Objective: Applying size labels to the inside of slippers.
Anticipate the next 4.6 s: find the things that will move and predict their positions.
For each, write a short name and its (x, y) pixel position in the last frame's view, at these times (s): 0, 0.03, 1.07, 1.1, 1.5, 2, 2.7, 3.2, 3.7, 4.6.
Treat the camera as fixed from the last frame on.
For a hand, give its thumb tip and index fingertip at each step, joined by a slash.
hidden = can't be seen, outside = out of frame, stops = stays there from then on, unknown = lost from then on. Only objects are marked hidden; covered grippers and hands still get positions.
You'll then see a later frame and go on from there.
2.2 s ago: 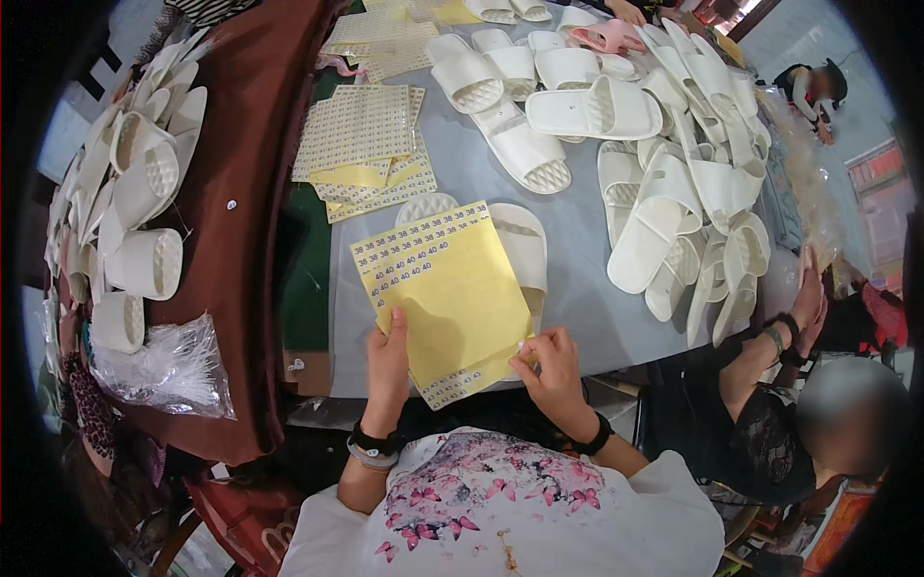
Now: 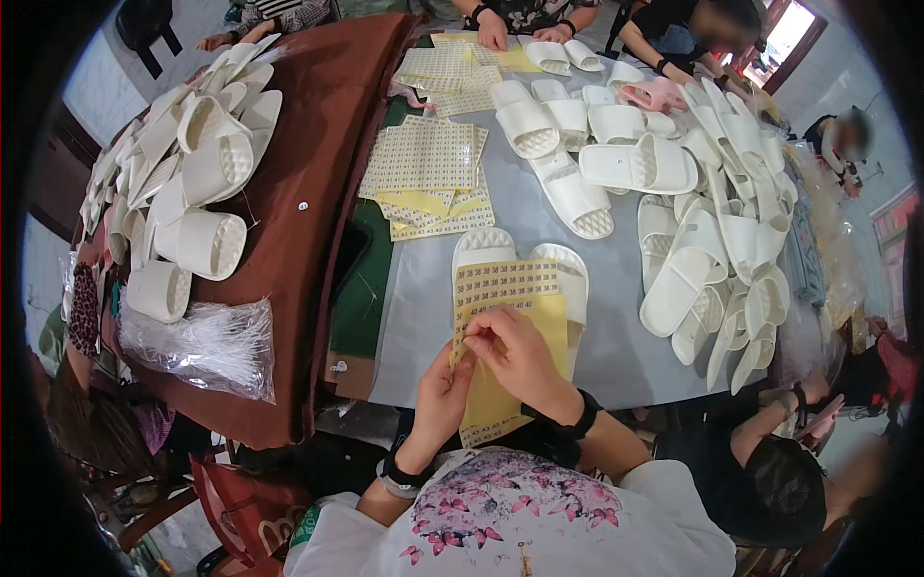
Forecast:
yellow size label sheets: (508, 346) (508, 346) (409, 318) (408, 318) (314, 355) (414, 322) (443, 312) (467, 327) (301, 351) (301, 366)
pair of white slippers: (520, 263) (520, 263) (520, 263) (520, 263) (527, 302) (526, 287) (669, 268) (730, 184) (725, 213) (725, 213)
pair of white slippers: (206, 206) (206, 206) (206, 206) (206, 206) (206, 206) (206, 206) (206, 206) (206, 206) (206, 206) (260, 188)
left hand: (470, 358)/(475, 337) (470, 358)/(475, 337) (349, 331)/(359, 308) (348, 330)/(359, 307) (315, 341)/(358, 313) (383, 316)/(376, 301) (394, 327)/(388, 307) (421, 337)/(421, 320) (278, 394)/(269, 376) (281, 403)/(274, 387)
right hand: (472, 342)/(478, 331) (471, 342)/(478, 331) (547, 370)/(553, 362) (550, 366)/(555, 358) (510, 332)/(528, 320) (484, 293)/(496, 295) (659, 275)/(656, 305) (738, 194)/(740, 200) (313, 171)/(304, 141) (265, 183)/(276, 156)

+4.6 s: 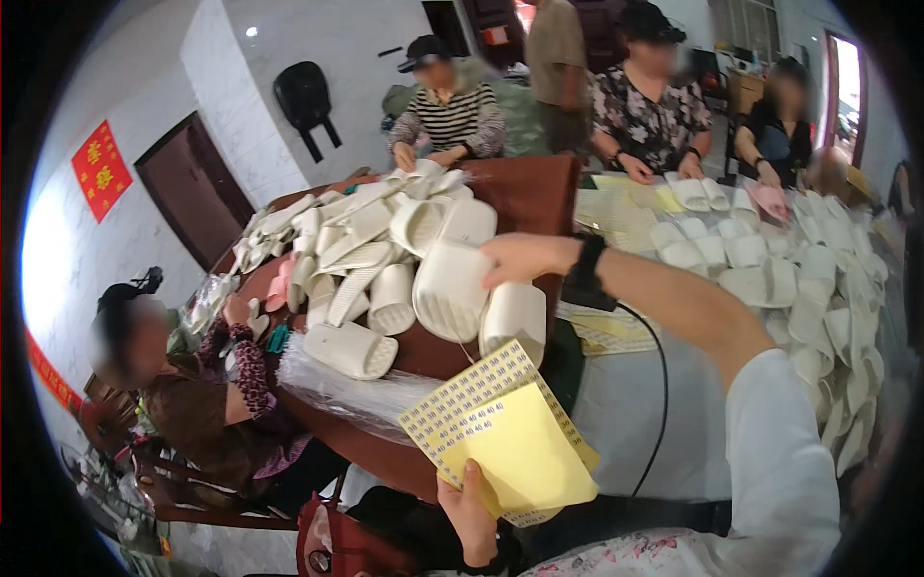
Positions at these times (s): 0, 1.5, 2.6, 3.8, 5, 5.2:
yellow size label sheets: (498, 436) (671, 386) (646, 416) stops
pair of white slippers: (479, 291) (702, 447) (711, 378) stops
left hand: (472, 462)/(464, 450) (643, 387)/(638, 376) (625, 407)/(622, 397) (614, 418)/(612, 407) stops
right hand: (489, 288)/(494, 269) (695, 468)/(708, 438) (703, 430)/(706, 426) (708, 423)/(714, 418) (707, 426)/(711, 419) (708, 433)/(714, 419)

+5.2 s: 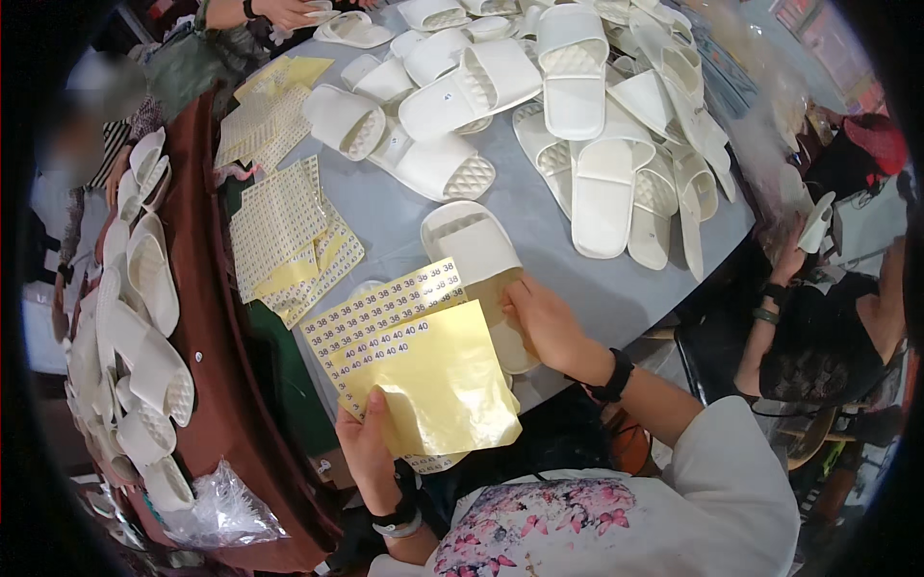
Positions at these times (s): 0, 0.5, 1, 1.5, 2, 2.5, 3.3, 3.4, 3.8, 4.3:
yellow size label sheets: (413, 364) (434, 370) (453, 369) (454, 369) (413, 348) (413, 355) (411, 366) (407, 366) (415, 365) (425, 360)
left hand: (374, 394)/(372, 378) (398, 394)/(395, 379) (420, 395)/(412, 381) (422, 396)/(414, 379) (393, 401)/(384, 383) (395, 409)/(379, 386) (404, 403)/(395, 383) (388, 401)/(388, 381) (382, 396)/(386, 375) (400, 390)/(403, 375)
right hand: (517, 318)/(512, 300) (506, 311)/(509, 301) (522, 357)/(525, 350) (524, 329)/(527, 314) (503, 420)/(500, 417) (502, 357)/(491, 346) (418, 360)/(413, 350) (418, 354)/(415, 347) (413, 371)/(408, 366) (406, 347)/(404, 338)

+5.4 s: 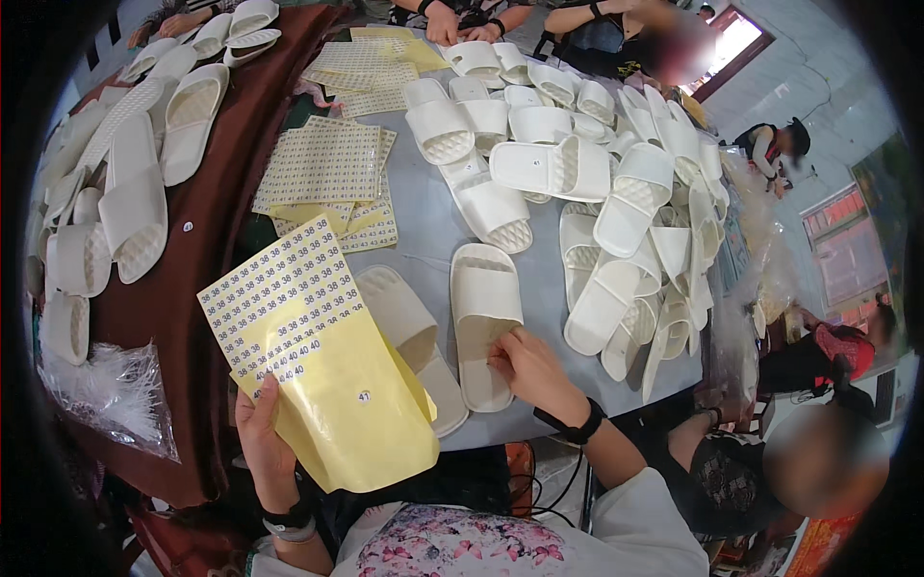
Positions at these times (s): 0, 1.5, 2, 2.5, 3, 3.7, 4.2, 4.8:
yellow size label sheets: (321, 361) (313, 322) (302, 343) (355, 363) (352, 368) (370, 410) (357, 374) (256, 358)
pair of white slippers: (448, 335) (497, 314) (669, 196) (653, 209) hidden hidden hidden hidden
pair of white slippers: (111, 228) (111, 228) (111, 228) (111, 228) (111, 228) (112, 175) (188, 180) (514, 374)
left hand: (265, 378)/(267, 357) (270, 379)/(282, 357) (429, 362)/(432, 339) (311, 368)/(305, 348) (317, 380)/(315, 366) (334, 383)/(325, 360) (317, 385)/(318, 371) (210, 412)/(201, 379)
right hand: (499, 360)/(503, 353) (461, 357)/(472, 346) (682, 187)/(685, 179) (669, 204)/(668, 188) (124, 232)/(118, 186) (92, 214)/(93, 213) (192, 141)/(222, 140) (548, 370)/(519, 357)

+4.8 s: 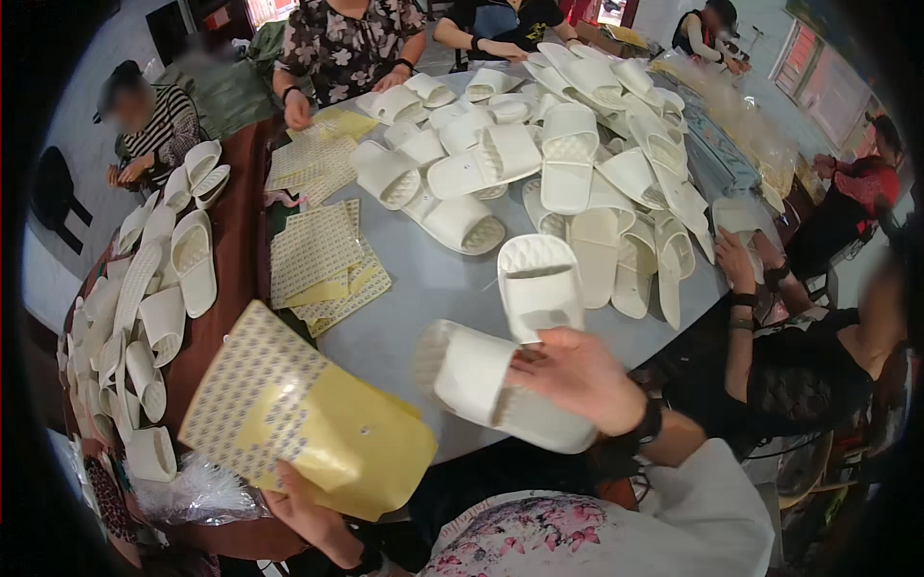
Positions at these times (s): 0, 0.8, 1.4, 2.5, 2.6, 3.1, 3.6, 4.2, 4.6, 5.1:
yellow size label sheets: (308, 415) (371, 392) (389, 411) (437, 381) (425, 381) (418, 381) (417, 378) (412, 379) (413, 386) (397, 384)
pair of white slippers: (520, 351) (461, 343) (466, 340) (475, 319) stops
left hand: (282, 467)/(270, 446) (337, 413)/(336, 394) (360, 431)/(358, 414) (397, 408)/(395, 395) (390, 408)/(387, 395) (384, 408)/(382, 397) (389, 406)/(386, 394) (385, 407)/(382, 397) (385, 415)/(386, 404) (387, 415)/(389, 406)
right hand: (540, 334)/(513, 333) (476, 439)/(465, 442) (521, 363)/(520, 364) (505, 375)/(507, 367) (505, 373)/(507, 366) (507, 370)/(512, 364) (505, 394)/(508, 385) (506, 379)/(506, 370) (489, 381)/(487, 350) (440, 406)/(434, 394)

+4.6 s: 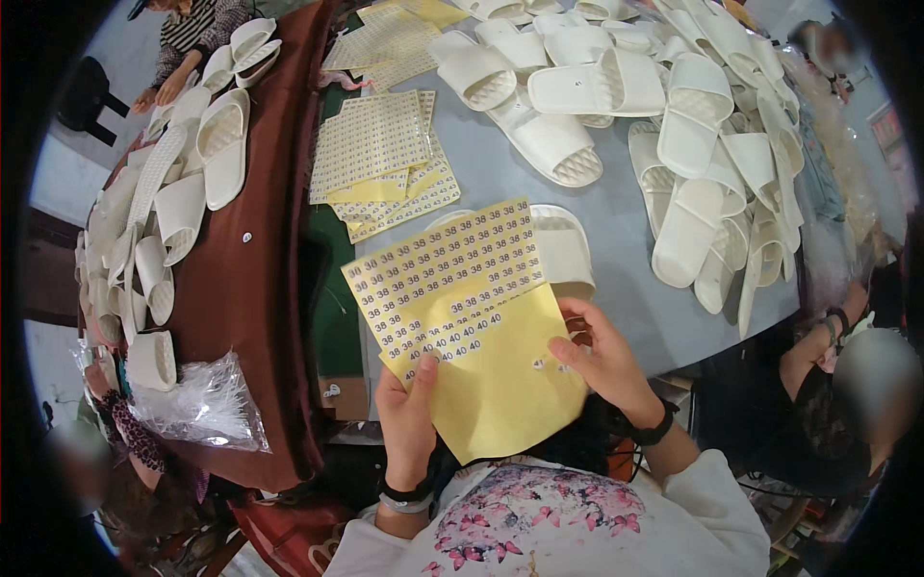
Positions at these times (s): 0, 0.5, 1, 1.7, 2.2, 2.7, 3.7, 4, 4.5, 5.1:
yellow size label sheets: (465, 329) (449, 329) (438, 336) (437, 330) (301, 402) (332, 378) (411, 316) (451, 323) (340, 345) (342, 361)
pair of white slippers: (553, 252) (553, 252) (553, 252) (553, 252) (553, 252) (553, 252) (700, 185) (762, 80) hidden hidden
left hand: (425, 358)/(427, 343) (429, 362)/(431, 348) (427, 390)/(434, 373) (427, 387)/(433, 374) (287, 389)/(327, 348) (320, 379)/(366, 352) (391, 348)/(392, 332) (403, 347)/(402, 332) (313, 383)/(312, 363) (328, 413)/(323, 398)
right hand: (554, 344)/(558, 305) (497, 368)/(496, 356) (473, 384)/(460, 374) (476, 383)/(476, 373) (573, 343)/(579, 337) (575, 323)/(581, 316) (711, 212)/(712, 196) (755, 88)/(762, 82) outside (175, 182)/(206, 161)

